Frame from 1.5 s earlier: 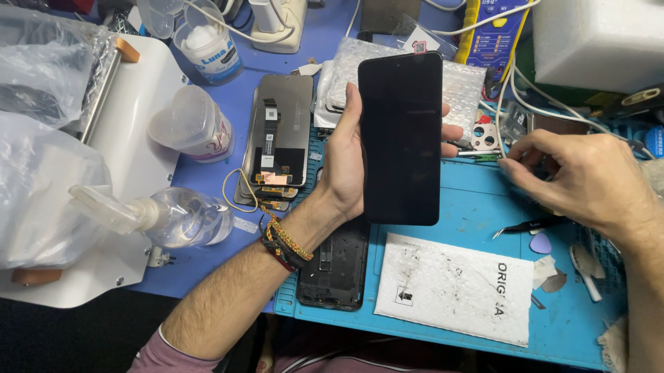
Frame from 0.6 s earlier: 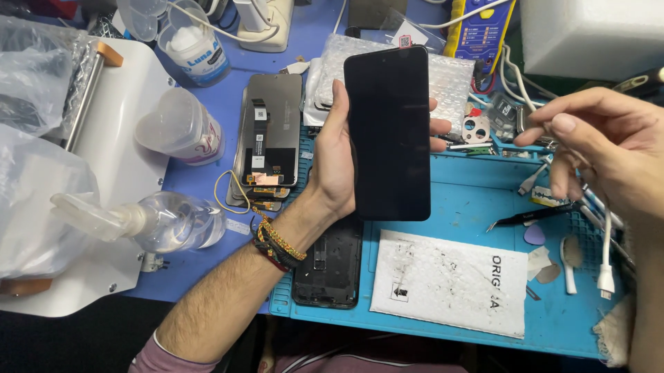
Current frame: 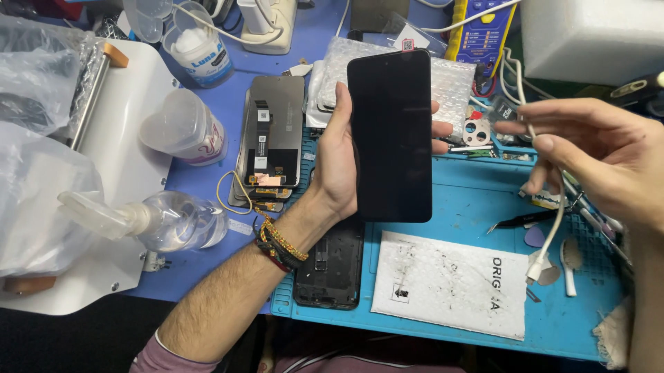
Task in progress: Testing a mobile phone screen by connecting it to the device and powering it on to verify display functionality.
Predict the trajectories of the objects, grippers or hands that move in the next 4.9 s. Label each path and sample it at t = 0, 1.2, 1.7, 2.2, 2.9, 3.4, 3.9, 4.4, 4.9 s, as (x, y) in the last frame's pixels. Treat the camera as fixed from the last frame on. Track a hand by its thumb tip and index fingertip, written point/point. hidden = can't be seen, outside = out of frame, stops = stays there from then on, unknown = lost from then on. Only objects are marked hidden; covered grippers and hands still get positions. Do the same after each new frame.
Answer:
black smartphone: (391, 137) (399, 135) (405, 131) (402, 129) (396, 138) (398, 139) (397, 141) (401, 145) (410, 155)
white charging cable: (535, 140) (486, 173) stops
left hand: (339, 82)/(437, 106) (366, 93)/(435, 106) (372, 93)/(435, 106) (363, 86)/(437, 108) (345, 82)/(442, 107) (345, 83)/(444, 107) (344, 83)/(442, 110) (351, 84)/(448, 114) (364, 87)/(460, 122)
right hand: (538, 141)/(521, 109) (535, 144)/(531, 144) unknown

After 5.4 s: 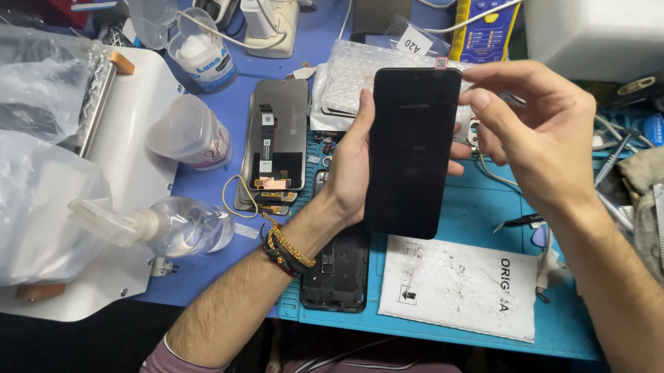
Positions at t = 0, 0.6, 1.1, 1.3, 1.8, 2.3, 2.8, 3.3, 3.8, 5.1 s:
right hand: (472, 90)/(469, 75) (517, 79)/(468, 109) (585, 58)/(478, 111) (543, 73)/(470, 115) (580, 61)/(488, 109) (549, 70)/(478, 115) (543, 73)/(478, 117) (538, 74)/(477, 117) (535, 74)/(475, 116) (533, 76)/(475, 115)

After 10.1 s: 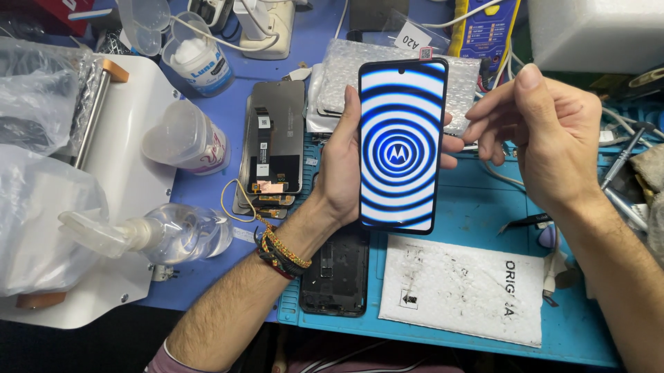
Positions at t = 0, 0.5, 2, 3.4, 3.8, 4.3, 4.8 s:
left hand: (353, 87)/(446, 120) (353, 87)/(447, 117) (349, 87)/(448, 117) (362, 92)/(443, 110) stops
right hand: (526, 71)/(475, 112) (525, 72)/(475, 112) (520, 74)/(474, 112) (443, 129)/(454, 120) (451, 118)/(457, 113) (449, 121)/(452, 113) (448, 123)/(456, 115)

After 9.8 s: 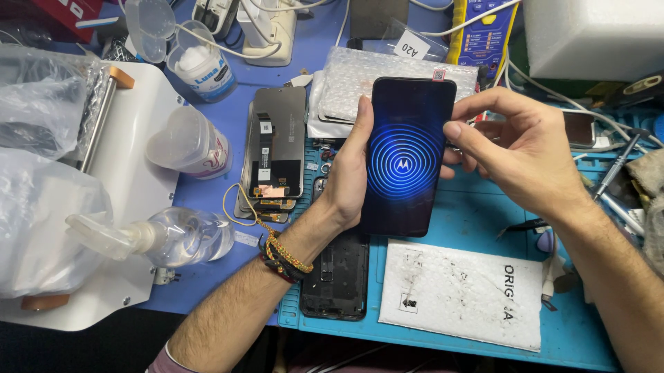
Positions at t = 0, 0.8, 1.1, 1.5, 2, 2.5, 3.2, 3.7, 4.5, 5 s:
black smartphone: (405, 156) (405, 157) (406, 156) (406, 156) (405, 156) (406, 156) (405, 155) (406, 156) (403, 155) (379, 132)
left hand: (363, 100)/(444, 126) (364, 101)/(447, 127) (364, 100)/(446, 126) (364, 100)/(447, 129) (366, 99)/(448, 119) (367, 99)/(450, 118) (367, 98)/(451, 114) (365, 96)/(441, 113) (362, 95)/(444, 104) (324, 81)/(420, 94)
right hand: (448, 130)/(452, 119) (447, 129)/(453, 120) (448, 129)/(453, 120) (448, 129)/(453, 119) (448, 129)/(454, 119) (449, 130)/(454, 120) (449, 128)/(452, 119) (447, 131)/(451, 118) (442, 135)/(450, 117) (476, 86)/(476, 76)

